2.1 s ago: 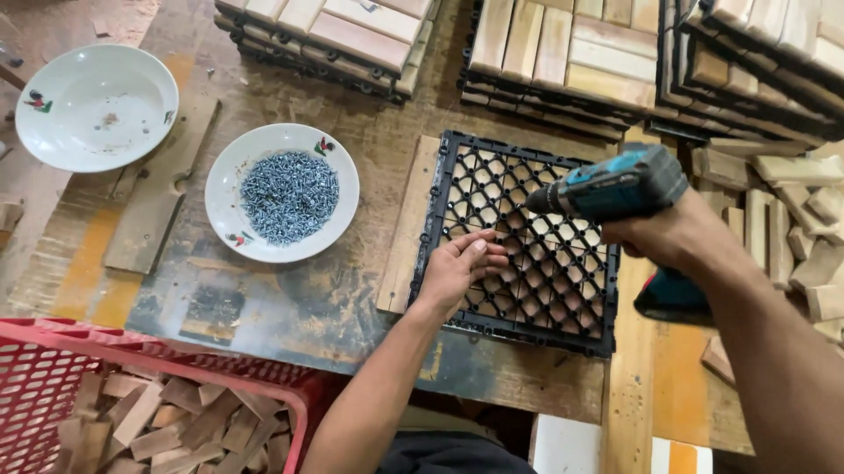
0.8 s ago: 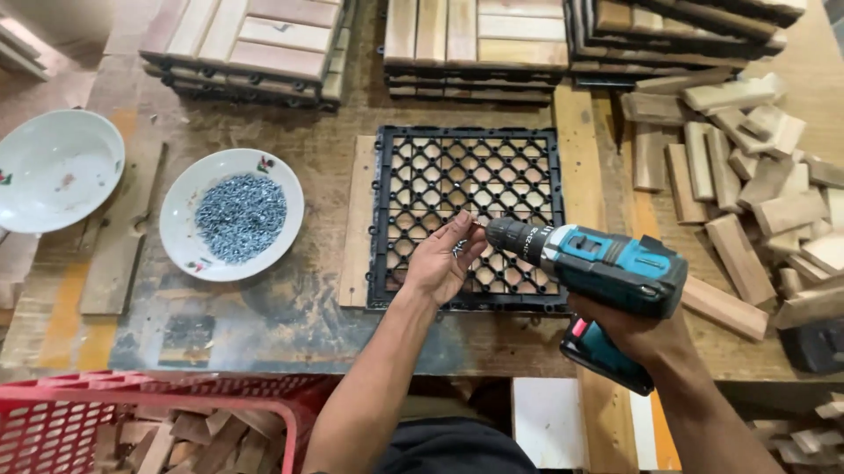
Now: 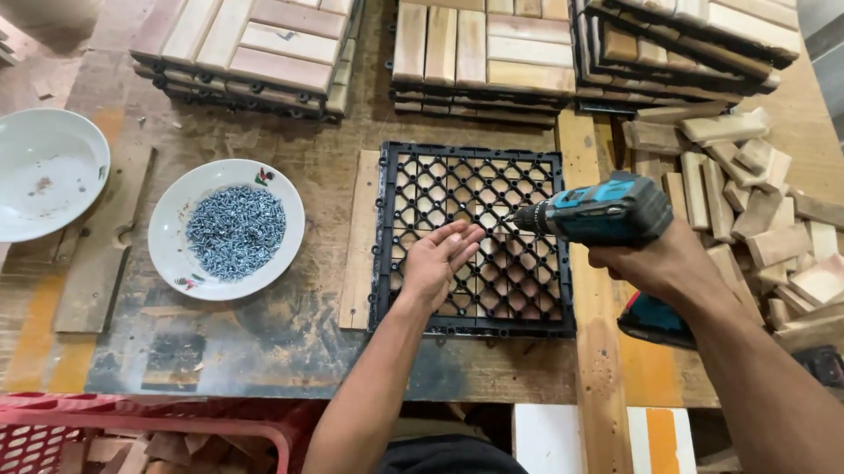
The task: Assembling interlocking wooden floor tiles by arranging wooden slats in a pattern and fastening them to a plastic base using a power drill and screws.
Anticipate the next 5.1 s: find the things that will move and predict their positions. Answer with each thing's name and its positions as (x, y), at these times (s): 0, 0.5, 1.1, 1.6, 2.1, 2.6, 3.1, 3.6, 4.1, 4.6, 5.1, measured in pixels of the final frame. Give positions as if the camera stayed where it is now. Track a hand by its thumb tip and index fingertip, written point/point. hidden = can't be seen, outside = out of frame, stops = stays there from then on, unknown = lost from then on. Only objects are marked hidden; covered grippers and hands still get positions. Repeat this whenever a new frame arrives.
teal cordless drill: (604, 213) (559, 174) (615, 285) (613, 319) (588, 163) (548, 124) (525, 128) (601, 259) (619, 358) (624, 266) (575, 235)
handful of small screws: hidden hidden hidden (471, 275) hidden hidden hidden hidden (472, 294) hidden hidden
left hand: (458, 235)/(466, 224) (464, 233)/(464, 226) (460, 223)/(467, 228) (490, 244)/(495, 251) (465, 231)/(474, 219) (468, 234)/(476, 220) (464, 221)/(461, 223) (455, 235)/(458, 246) (484, 257)/(486, 264) (440, 282)/(449, 260) (446, 264)/(452, 254)
right hand: (595, 257)/(600, 252) (564, 219)/(565, 190) (575, 308)/(581, 305) (597, 330)/(607, 286) (573, 213)/(574, 198) (551, 172)/(540, 129) (528, 189)/(545, 160) (571, 315)/(582, 286) (586, 374)/(596, 325) (605, 315)/(619, 240) (574, 283)/(574, 257)

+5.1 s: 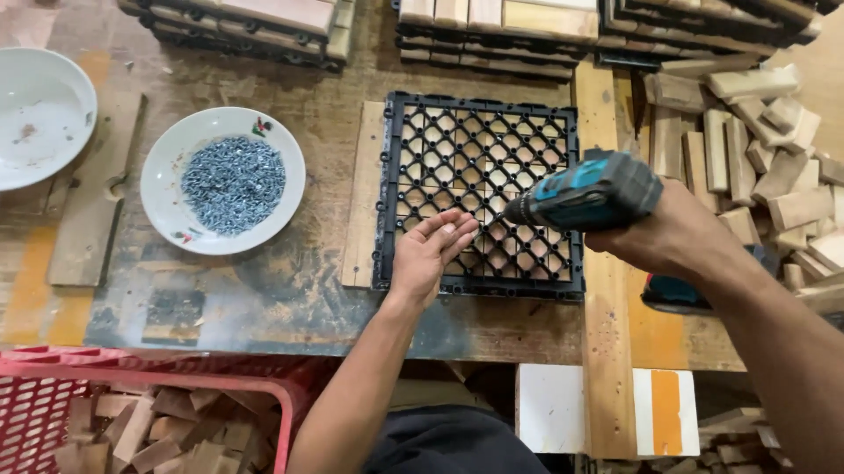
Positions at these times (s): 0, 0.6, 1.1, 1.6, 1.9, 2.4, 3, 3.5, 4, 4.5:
teal cordless drill: (593, 192) (551, 194) (681, 314) (675, 327) (677, 213) (626, 171) (611, 218) (604, 318) (619, 337) (618, 347)
left hand: (453, 225)/(460, 215) (466, 212)/(463, 205) (517, 228)/(525, 230) (539, 239)/(548, 255) (490, 228)/(500, 214) (482, 209)/(500, 220) (458, 238)/(463, 211) (457, 236)/(466, 220) (479, 270)/(490, 254) (460, 241)/(475, 229)
right hand: (591, 243)/(591, 216) (568, 241)/(555, 196) (635, 339)/(652, 300) (649, 343)/(662, 271) (652, 253)/(665, 208) (629, 221)/(623, 196) (614, 248)/(608, 208) (591, 340)/(594, 297) (594, 361)/(586, 295) (596, 342)/(592, 293)

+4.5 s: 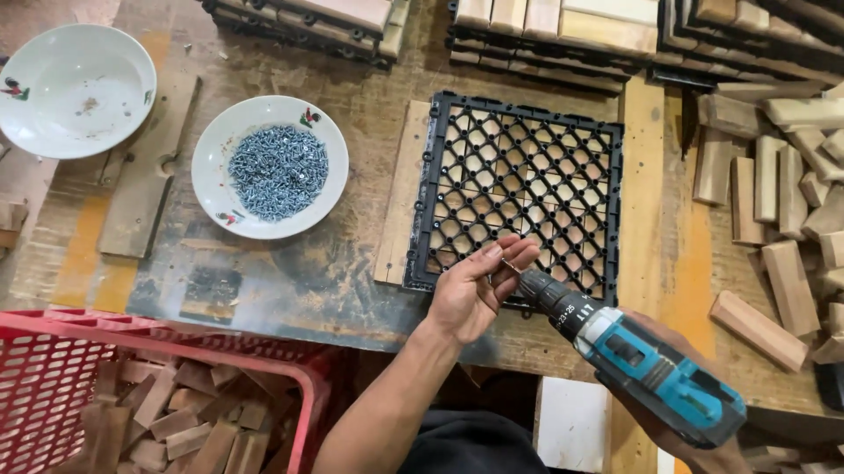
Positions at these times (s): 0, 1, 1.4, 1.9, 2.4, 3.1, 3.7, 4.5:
teal cordless drill: (653, 373) (612, 257) (595, 238) (666, 342) (672, 380) (617, 232) (579, 218) (661, 265)
left hand: (500, 249)/(516, 239) (453, 248)/(462, 234) (477, 248)/(473, 243) (491, 242)/(496, 243) (511, 254)/(524, 254) (516, 253)/(476, 202) (511, 248)/(480, 202) (452, 299)/(468, 240)
right hand: (630, 365)/(628, 315) (607, 298)/(603, 250) (601, 285)/(598, 255) (624, 371)/(634, 326) (628, 351)/(618, 318) (607, 274)/(614, 232) (589, 244)/(571, 205) (687, 301)/(669, 241)

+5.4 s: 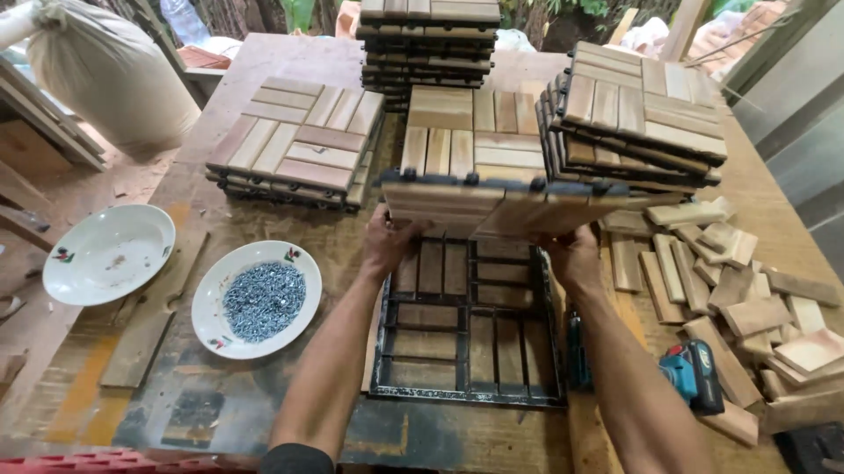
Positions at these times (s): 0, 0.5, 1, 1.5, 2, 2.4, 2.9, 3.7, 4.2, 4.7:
wooden tile with black plastic grid base: (501, 207) (479, 188) (474, 198) (474, 135) (474, 123) (477, 117) (500, 125) stops
brown wooden slat: hidden hidden hidden hidden hidden hidden (830, 404) (829, 374) (828, 355) (795, 319)
pale tan wooden slat: hidden hidden hidden hidden hidden hidden hidden (803, 395) (808, 394) outside
left hand: (442, 220)/(416, 209) (400, 199)/(390, 216) (395, 233)/(387, 216) (432, 179)/(385, 144) (429, 180)/(411, 140) (431, 175)/(411, 137) (540, 213)/(524, 169) (798, 423)/(773, 391) (788, 360)/(777, 355) (756, 352)/(758, 305)
right hand: (533, 238)/(550, 215) (560, 211)/(578, 177) (554, 240)/(550, 224) (543, 186)/(581, 179) (517, 201)/(533, 168) (530, 194)/(536, 158) (594, 262)/(601, 240) (749, 425)/(797, 414) (746, 394)/(792, 388) (841, 415)/outside

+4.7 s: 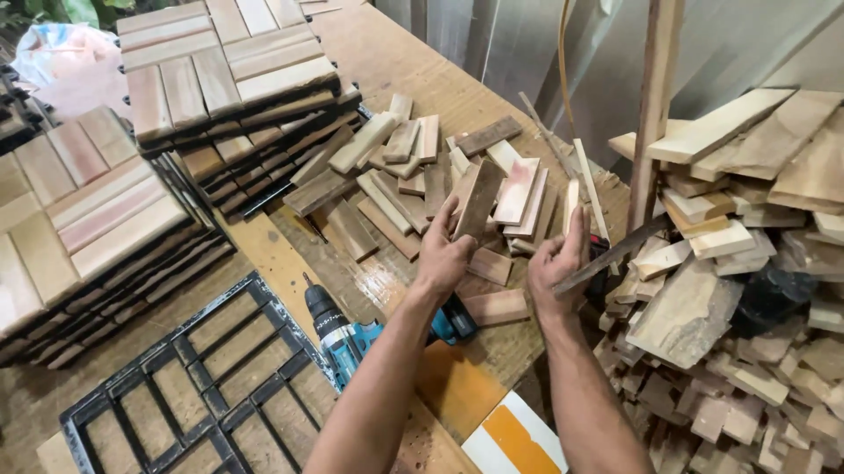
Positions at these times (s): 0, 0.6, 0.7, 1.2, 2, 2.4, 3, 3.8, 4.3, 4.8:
brown wooden slat: (477, 200) (462, 201) (463, 202) (473, 225) (453, 227) (310, 214) (358, 227) (358, 227) hidden hidden
pale tan wooden slat: (571, 211) (542, 176) (538, 175) (502, 230) (474, 230) (330, 208) (373, 217) (373, 217) hidden hidden
cream slat with pink streak: (516, 191) (507, 187) (520, 189) (489, 216) (462, 226) (318, 212) (366, 223) (366, 223) hidden hidden
reddish tan wooden slat: (493, 309) (493, 309) (493, 309) (493, 309) (483, 300) (498, 308) (386, 211) hidden hidden hidden
pale pink wooden slat: (530, 207) (530, 207) (530, 207) (530, 207) (530, 207) (530, 207) (530, 207) (484, 188) (359, 225) (308, 218)
light beige wooden slat: hidden hidden hidden hidden (541, 235) (541, 235) (541, 235) (541, 235) (495, 204) (464, 180)
left hand: (475, 250)/(456, 200) (490, 231)/(479, 216) (494, 228)/(485, 219) (510, 208)/(497, 214) (499, 234)/(479, 209) (348, 192)/(329, 193) (384, 186)/(322, 184) (373, 245)/(349, 230) (400, 250)/(319, 227) (354, 229)/(307, 224)
right hand: (561, 241)/(574, 204) (488, 219)/(554, 177) (499, 214)/(549, 176) (493, 275)/(492, 222) (482, 323)/(481, 261) (519, 336)/(506, 305) (472, 229)/(486, 204) (466, 210)/(523, 144) (459, 220)/(490, 192) (473, 209)/(482, 165)

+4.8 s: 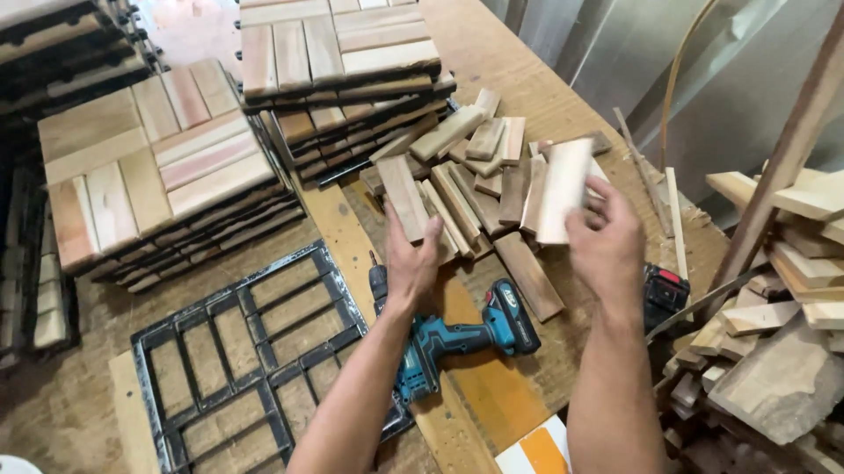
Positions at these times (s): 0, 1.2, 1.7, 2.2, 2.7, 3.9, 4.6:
pale pink wooden slat: (402, 198) (416, 199) (423, 205) (423, 205) (423, 205) (423, 205) hidden
light beige wooden slat: (564, 191) (472, 201) stops
dark brown wooden slat: (587, 145) (587, 145) (587, 145) (575, 150) (578, 163) (570, 268) (588, 296)
yellowish wooden slat: hidden hidden hidden (369, 186) (369, 186) (387, 178) (436, 169)
left hand: (444, 218)/(393, 202) (455, 219)/(406, 186) (456, 232)/(427, 196) (454, 221)/(413, 189) (443, 224)/(409, 201) (421, 216)/(380, 181) (491, 244)/(465, 187)
right hand: (573, 223)/(592, 180) (520, 185)/(549, 156) (558, 217)/(565, 211) (540, 174)/(538, 155) (607, 197)/(612, 168) (592, 302)/(595, 285) (603, 220)/(623, 190)

